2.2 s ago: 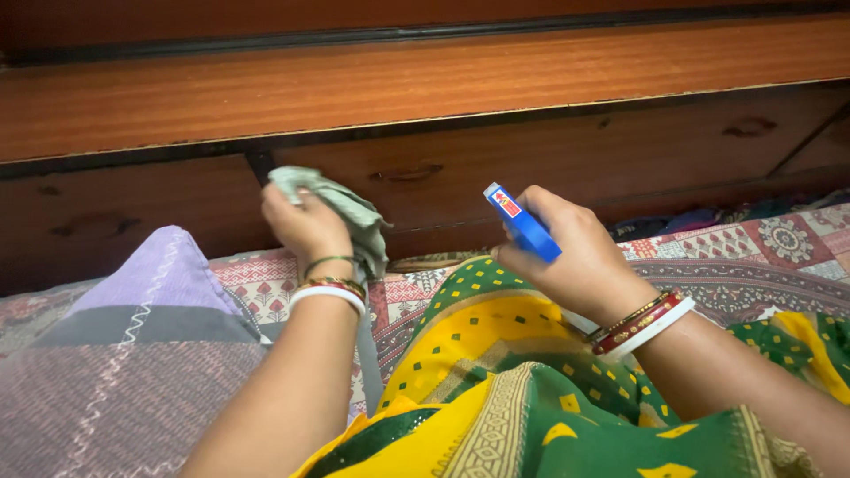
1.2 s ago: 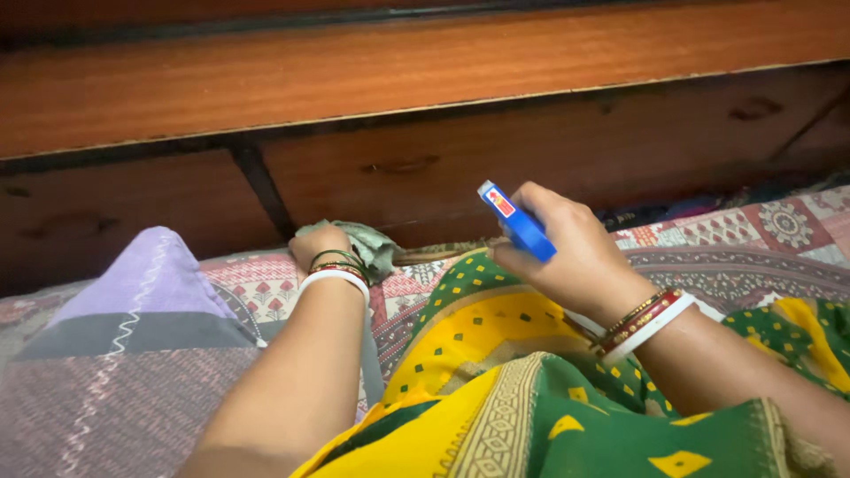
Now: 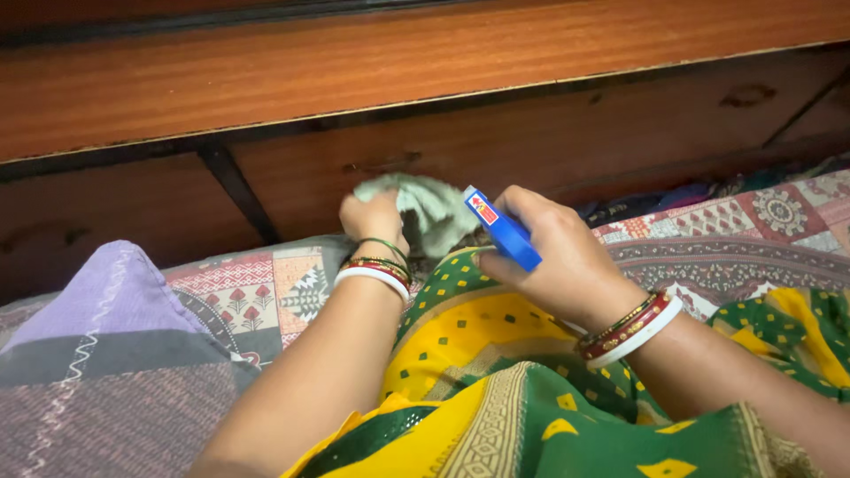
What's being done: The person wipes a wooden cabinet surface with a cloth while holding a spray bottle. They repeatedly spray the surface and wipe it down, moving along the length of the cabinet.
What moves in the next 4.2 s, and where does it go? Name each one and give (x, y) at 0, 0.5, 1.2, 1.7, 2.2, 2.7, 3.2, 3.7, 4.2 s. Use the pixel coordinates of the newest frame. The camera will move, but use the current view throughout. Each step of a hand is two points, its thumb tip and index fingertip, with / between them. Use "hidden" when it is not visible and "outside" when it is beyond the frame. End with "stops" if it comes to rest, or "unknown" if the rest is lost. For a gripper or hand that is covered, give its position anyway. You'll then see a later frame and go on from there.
light green cloth: (422, 207) (419, 198) (369, 153) (394, 164) (353, 192) (330, 178) (380, 180) (370, 210) (432, 156)
clear spray bottle with blue head: (510, 239) (515, 242) (499, 246) (502, 247) (502, 246) (497, 246) (500, 254) (502, 256) (514, 243)
left hand: (389, 196)/(378, 197) (376, 180)/(371, 177) (372, 183)/(364, 156) (381, 173)/(386, 171) (423, 164)/(426, 165) (316, 172)/(304, 157) (452, 178)/(459, 144) (421, 226)/(430, 197) (482, 177)/(490, 134)

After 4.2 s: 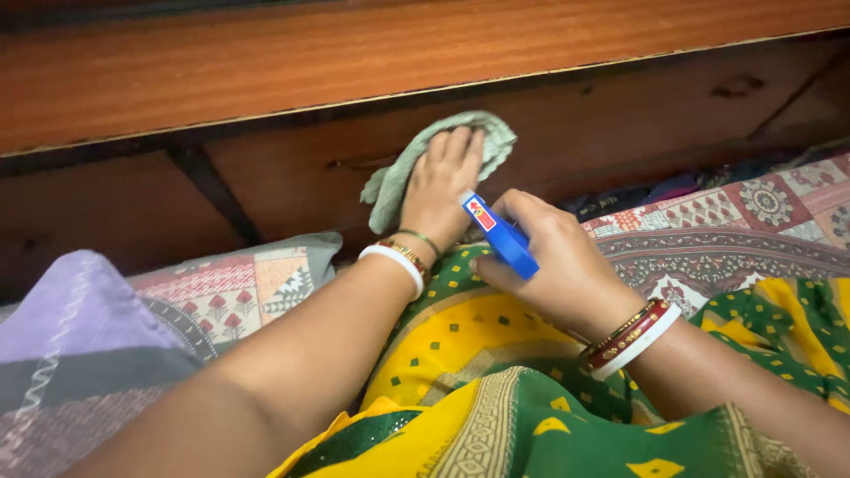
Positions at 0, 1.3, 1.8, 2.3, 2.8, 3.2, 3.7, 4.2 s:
light green cloth: (418, 153) (433, 189) (456, 140) (511, 183) (401, 240) (473, 215) (627, 177) (523, 218)
clear spray bottle with blue head: (507, 246) (537, 239) (540, 237) (554, 228) (545, 235) (551, 230) (619, 220) (616, 229)
left hand: (471, 174)/(478, 129) (481, 213)/(485, 206) (486, 172)/(510, 145) (535, 226)/(537, 228) (374, 271)/(388, 257) (463, 253)/(467, 225) (637, 220)/(653, 207) (500, 234)/(509, 216)
right hand: (478, 267)/(499, 232) (501, 256)/(522, 223) (507, 254)/(529, 219) (517, 243)/(532, 206) (511, 254)/(530, 224) (514, 246)/(537, 215) (566, 225)/(592, 197) (564, 209)/(584, 186)

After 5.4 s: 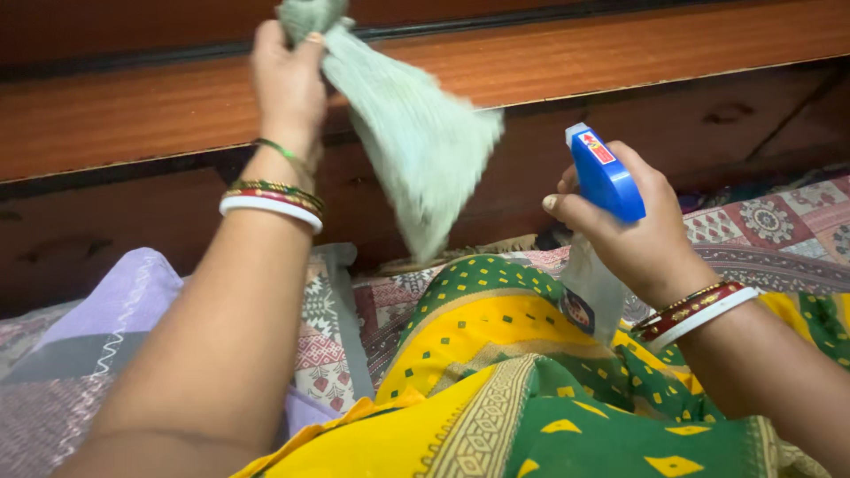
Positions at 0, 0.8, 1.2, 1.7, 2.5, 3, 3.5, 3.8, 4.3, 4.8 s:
light green cloth: (405, 119) (371, 121) (332, 123) (334, 120) (308, 247) (309, 235) (326, 12) outside outside outside
clear spray bottle with blue head: (599, 239) (624, 189) (620, 125) (642, 24) outside outside outside outside outside outside
left hand: (318, 32)/(313, 33) (300, 103)/(283, 89) (263, 126)/(253, 113) (284, 116)/(267, 91) (254, 221)/(237, 204) (282, 199)/(254, 203) outside outside outside outside
right hand: (552, 204)/(572, 186) (583, 150)/(590, 133) (583, 96)/(576, 59) outside outside outside outside outside outside outside

